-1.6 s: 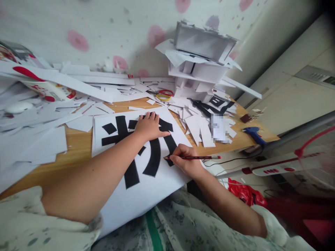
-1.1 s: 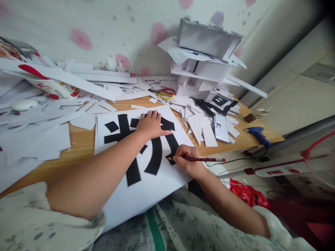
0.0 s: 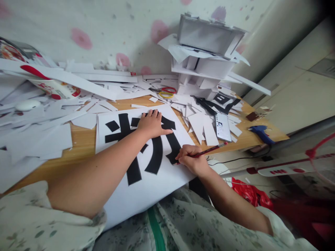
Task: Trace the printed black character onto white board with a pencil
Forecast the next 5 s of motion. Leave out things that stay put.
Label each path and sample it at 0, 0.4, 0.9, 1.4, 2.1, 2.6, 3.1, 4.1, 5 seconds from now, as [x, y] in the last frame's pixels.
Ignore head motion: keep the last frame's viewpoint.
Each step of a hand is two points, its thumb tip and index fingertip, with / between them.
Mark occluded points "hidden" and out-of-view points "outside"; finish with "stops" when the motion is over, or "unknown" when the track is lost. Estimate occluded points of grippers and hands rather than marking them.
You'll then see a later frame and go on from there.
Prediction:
red pencil: [199, 154] [197, 157] [197, 157] [196, 159] [197, 151] [200, 149] [198, 149] [198, 147] [234, 156]
left hand: [172, 131]/[161, 113] [172, 131]/[161, 113] [172, 131]/[161, 113] [172, 131]/[161, 113] [172, 131]/[161, 113] [172, 131]/[161, 113] [171, 130]/[161, 113] [168, 124]/[161, 113] [166, 124]/[160, 112]
right hand: [180, 158]/[185, 162] [174, 154]/[179, 158] [173, 155]/[178, 160] [173, 156]/[177, 160] [177, 152]/[183, 156] [180, 148]/[184, 153] [179, 147]/[184, 152] [179, 146]/[184, 151] [236, 141]/[232, 139]

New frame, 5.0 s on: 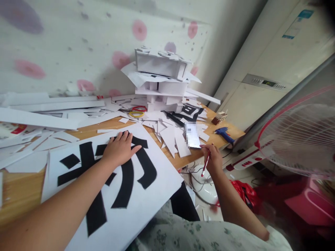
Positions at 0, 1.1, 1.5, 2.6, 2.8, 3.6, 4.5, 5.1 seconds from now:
red pencil: [206, 163] [198, 152] [200, 152] [205, 150] [205, 150] [205, 149] [206, 152] [206, 148]
right hand: [204, 148]/[201, 147] [196, 141]/[195, 140] unknown

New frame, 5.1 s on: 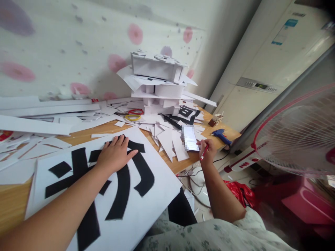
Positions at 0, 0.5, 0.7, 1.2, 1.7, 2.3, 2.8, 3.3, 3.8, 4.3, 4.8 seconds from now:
red pencil: [205, 151] [204, 150] [204, 149] [206, 152] [205, 150] [153, 146] [152, 152] [153, 154] [155, 153] stops
right hand: [203, 140]/[202, 145] [203, 143]/[201, 146] [203, 143]/[200, 146] [203, 141]/[201, 145] [203, 139]/[202, 139] [137, 150]/[140, 152] [134, 157]/[139, 158] [135, 157]/[139, 160] [138, 160]/[142, 161] [140, 163]/[145, 164] [141, 165]/[145, 165]

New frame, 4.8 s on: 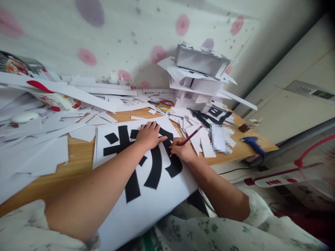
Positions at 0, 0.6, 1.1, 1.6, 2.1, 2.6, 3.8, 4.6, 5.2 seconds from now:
red pencil: [186, 140] [181, 143] [179, 145] [183, 143] [184, 143] [179, 145] [185, 149] [187, 160] [186, 168]
left hand: [165, 136]/[160, 127] [157, 132]/[160, 128] [157, 132]/[160, 128] [158, 132]/[160, 128] [158, 132]/[160, 129] [163, 135]/[160, 129] [166, 136]/[160, 128] stops
right hand: [172, 149]/[177, 150] [163, 143]/[166, 144] [162, 145]/[164, 146] [166, 142]/[169, 145] [165, 142]/[168, 144] [162, 145]/[164, 146] [166, 151]/[171, 153] [167, 156]/[171, 159] [168, 161]/[170, 165]

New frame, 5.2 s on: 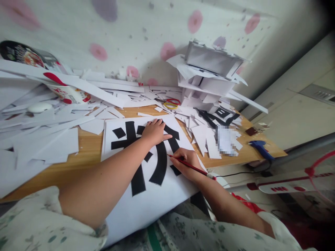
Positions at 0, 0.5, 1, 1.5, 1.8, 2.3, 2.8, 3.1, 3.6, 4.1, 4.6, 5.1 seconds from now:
red pencil: [192, 167] [194, 168] [196, 170] [196, 181] [197, 183] [198, 184] [196, 191] [199, 195] [200, 201] [200, 202] [201, 184] [186, 189]
right hand: [173, 158]/[175, 162] [173, 162]/[177, 166] [174, 165]/[178, 170] [174, 169]/[177, 174] [174, 173]/[178, 178] [174, 175]/[178, 181] [174, 178]/[178, 184] [174, 181]/[178, 188] [173, 190]/[177, 195] [171, 194]/[177, 199] [171, 186]/[176, 188] [157, 186]/[161, 190]

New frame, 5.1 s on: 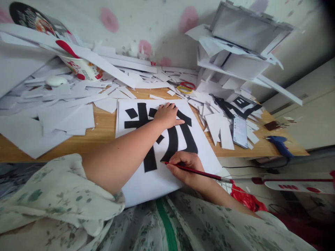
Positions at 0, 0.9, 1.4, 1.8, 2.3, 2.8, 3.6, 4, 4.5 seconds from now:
red pencil: [198, 172] [202, 181] [209, 178] [202, 178] [205, 184] [211, 184] [195, 171] [197, 169] [198, 168]
right hand: [169, 166]/[173, 171] [176, 170]/[179, 176] [179, 169]/[182, 174] [174, 170]/[176, 173] [178, 172]/[180, 177] [181, 174]/[185, 178] [169, 166]/[172, 169] [171, 162]/[174, 167] [172, 160]/[174, 165]

